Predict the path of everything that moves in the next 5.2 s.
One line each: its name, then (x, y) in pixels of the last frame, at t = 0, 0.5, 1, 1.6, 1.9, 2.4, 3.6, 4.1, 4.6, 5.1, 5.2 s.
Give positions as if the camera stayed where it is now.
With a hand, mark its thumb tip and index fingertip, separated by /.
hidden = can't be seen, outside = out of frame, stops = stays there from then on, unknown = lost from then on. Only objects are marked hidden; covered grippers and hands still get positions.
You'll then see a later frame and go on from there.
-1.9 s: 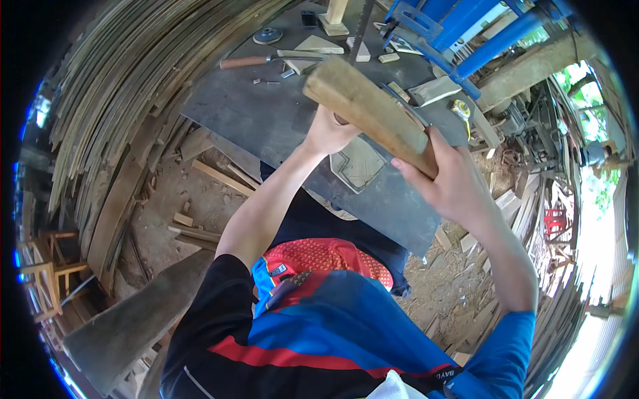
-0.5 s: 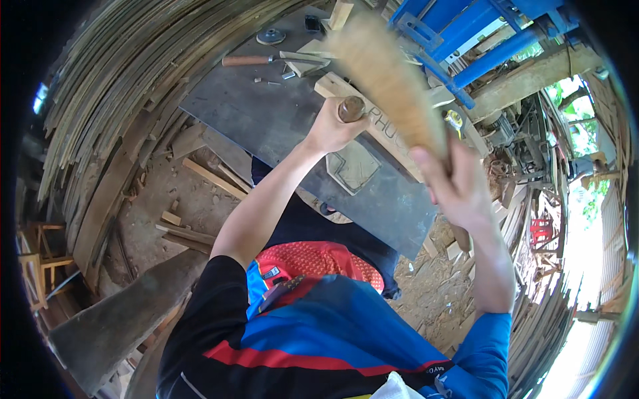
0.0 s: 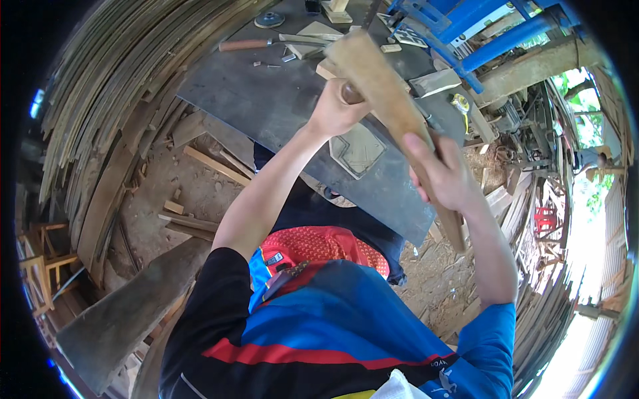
long wooden stick mallet: (401, 120) (473, 103) (427, 144) (438, 112) (439, 91) (448, 87) stops
chisel with round wooden handle: (349, 98) (358, 93) (323, 96) (256, 125) (244, 127) (244, 126) (216, 123) (203, 70) (196, 60) (199, 64) (201, 64)
flat wood piece with drawn outline: (357, 152) (357, 152) (359, 145) (327, 129) (315, 129) (316, 128) (289, 113) (260, 92) (253, 86) stops
wide paintbrush with orange handle: hidden (402, 95) (402, 95) (402, 95) (402, 95) (402, 95) (406, 98) (419, 94) (368, 103) (382, 133) (382, 129)
left hand: (377, 97)/(366, 104) (378, 97)/(369, 102) (349, 93)/(342, 103) (250, 105)/(254, 115) (230, 109)/(227, 129) (228, 105)/(229, 122) (202, 97)/(207, 112) (208, 44)/(215, 60) (206, 34)/(210, 45) (212, 35)/(213, 52) (214, 34)/(214, 52)
right hand: (408, 135)/(408, 158) (466, 141)/(437, 150) (426, 170)/(432, 167) (427, 106)/(439, 108) (425, 81)/(436, 75) (427, 86)/(437, 72) (418, 115)/(423, 107) (435, 101)/(435, 104) (391, 103)/(380, 103) (406, 126)/(401, 130) (401, 124)/(395, 127)

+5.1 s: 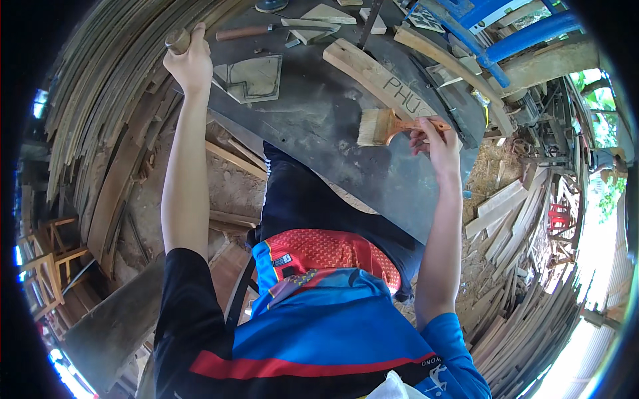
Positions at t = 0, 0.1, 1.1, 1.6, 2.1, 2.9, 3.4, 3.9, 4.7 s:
flat wood piece with drawn outline: (251, 79) (253, 79) (253, 67) stops
wide paintbrush with orange handle: (394, 127) (394, 122) (300, 108) (412, 150) (331, 159) (486, 228) (346, 106) (473, 207) (479, 171)
left hand: (202, 26)/(204, 44) (203, 26)/(206, 44) (199, 19)/(201, 31) (202, 18)/(204, 29) (205, 14)/(207, 29) (205, 15)/(206, 30) (199, 18)/(198, 30) (183, 27)/(182, 39) (187, 31)/(189, 45)
right hand: (422, 118)/(416, 122) (416, 115)/(409, 118) (316, 104)/(312, 106) (443, 152)/(434, 151) (350, 152)/(343, 157) (501, 227)/(499, 226) (353, 109)/(349, 106) (482, 218)/(478, 217) (480, 185)/(482, 178)

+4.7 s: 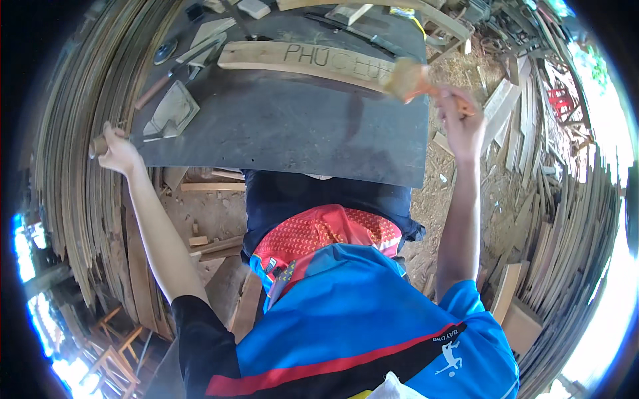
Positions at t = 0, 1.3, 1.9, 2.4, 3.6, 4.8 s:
chisel with round wooden handle: (118, 144) (124, 137) (126, 136) (242, 98) (244, 139) (230, 169)
flat wood piece with drawn outline: (174, 112) (178, 108) (199, 115) (316, 112) (317, 125) (314, 130)
wide paintbrush with orange handle: (424, 85) (425, 69) (357, 84) (374, 76) (341, 73) (286, 75)
left hand: (107, 123)/(116, 131) (108, 120)/(113, 124) (119, 112)/(118, 126) (262, 77)/(258, 84) (259, 113)/(255, 127) (219, 156)/(221, 172)
right hand: (441, 100)/(439, 91) (436, 63)/(440, 61) (370, 73)/(371, 75) (389, 75)/(386, 73) (352, 74)/(349, 70) (287, 77)/(292, 70)

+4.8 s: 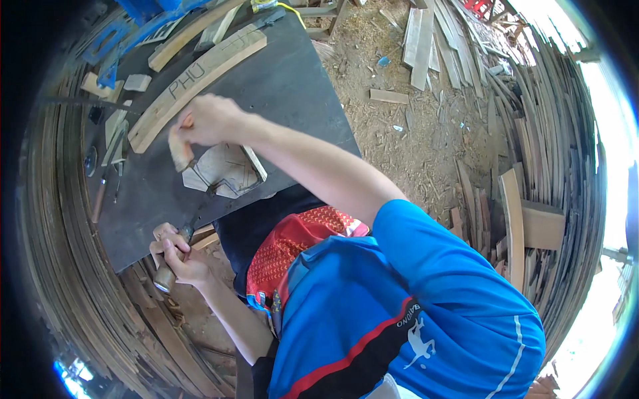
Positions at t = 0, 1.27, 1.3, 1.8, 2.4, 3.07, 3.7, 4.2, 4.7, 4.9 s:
chisel with round wooden handle: (180, 244) (209, 228) (210, 231) (212, 240) (203, 248) (176, 222) (171, 218) (169, 221) (172, 200) (174, 196)
flat wood piece with drawn outline: (227, 170) (220, 171) (217, 175) (216, 176) (222, 176) (226, 168) (224, 169) (203, 176) (211, 171) (218, 170)
wide paintbrush with orange handle: (184, 135) (158, 157) (151, 177) (136, 170) (151, 178) (281, 112) (269, 118) stops
left hand: (166, 240)/(175, 251) (208, 204)/(204, 220) (210, 205)/(206, 222) (209, 215)/(207, 228) (202, 220)/(200, 230) (170, 195)/(178, 205) (166, 193)/(174, 209) (167, 194)/(174, 202) (179, 165)/(182, 182) (182, 164)/(185, 180)
right hand: (184, 136)/(187, 126) (152, 154)/(159, 152) (144, 173)/(150, 170) (126, 164)/(133, 161) (151, 168)/(154, 169) (299, 122)/(294, 107) (274, 152)/(285, 109) (221, 204)/(203, 146) (221, 195)/(212, 144) (220, 195)/(214, 145)

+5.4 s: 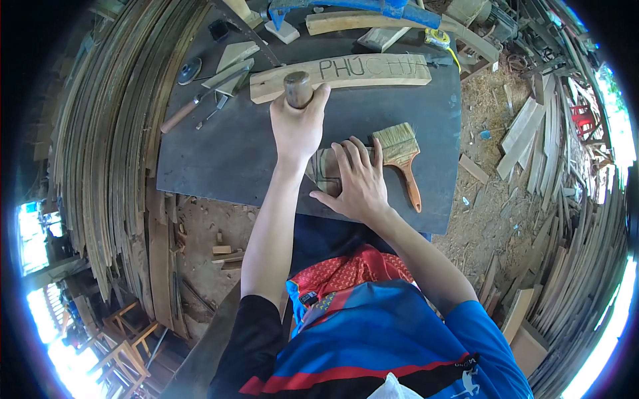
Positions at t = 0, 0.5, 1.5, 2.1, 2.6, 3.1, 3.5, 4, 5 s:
chisel with round wooden handle: (299, 105) (281, 149) (295, 121) (307, 215) (284, 135) (269, 180) (306, 227) (295, 126) (260, 171)
left hand: (323, 85)/(319, 102) (305, 122)/(300, 139) (302, 74)/(300, 91) (333, 188)/(318, 195) (290, 84)/(292, 105) (282, 160)/(282, 164) (350, 229)/(326, 225) (305, 67)/(299, 90) (249, 148)/(251, 162)
right hand: (316, 194)/(339, 144) (320, 194)/(331, 144) (316, 195)/(330, 142) (318, 194)/(328, 140) (317, 194)/(327, 143) (317, 192)/(325, 138) stops

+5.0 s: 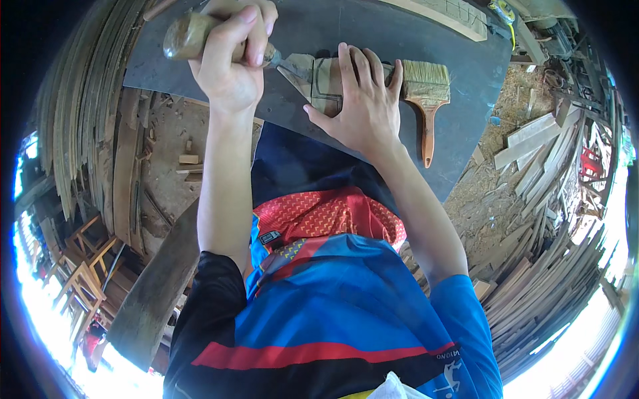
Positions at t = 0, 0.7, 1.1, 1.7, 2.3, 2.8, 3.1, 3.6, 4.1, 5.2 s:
long wooden stick mallet: hidden outside outside outside (507, 72) hidden (591, 102) hidden hidden (435, 122)
chisel with round wooden handle: (245, 50) (359, 23) (327, 31) (326, 43) (344, 41) (356, 28) (359, 27) (359, 31) (359, 29) (310, 36)
flat wood piece with drawn outline: (326, 83) (326, 83) (326, 83) (326, 83) (326, 83) (326, 83) (326, 83) (326, 83) (326, 83) (352, 97)
left hand: (239, 15)/(236, 36) (410, 29)/(380, 23) (372, 26)/(345, 37) (369, 39)/(345, 40) (380, 41)/(349, 43) (396, 35)/(371, 39) (401, 32)/(375, 37) (397, 38)/(371, 43) (390, 36)/(381, 25) (373, 55)/(352, 36)
right hand: (314, 107)/(347, 47) (314, 108)/(349, 51) (316, 111)/(355, 46) outside (518, 113)/(528, 100) (568, 216)/(579, 210) (545, 232)/(568, 216) (563, 237)/(581, 224) (565, 247)/(587, 229) (402, 174)/(419, 147)

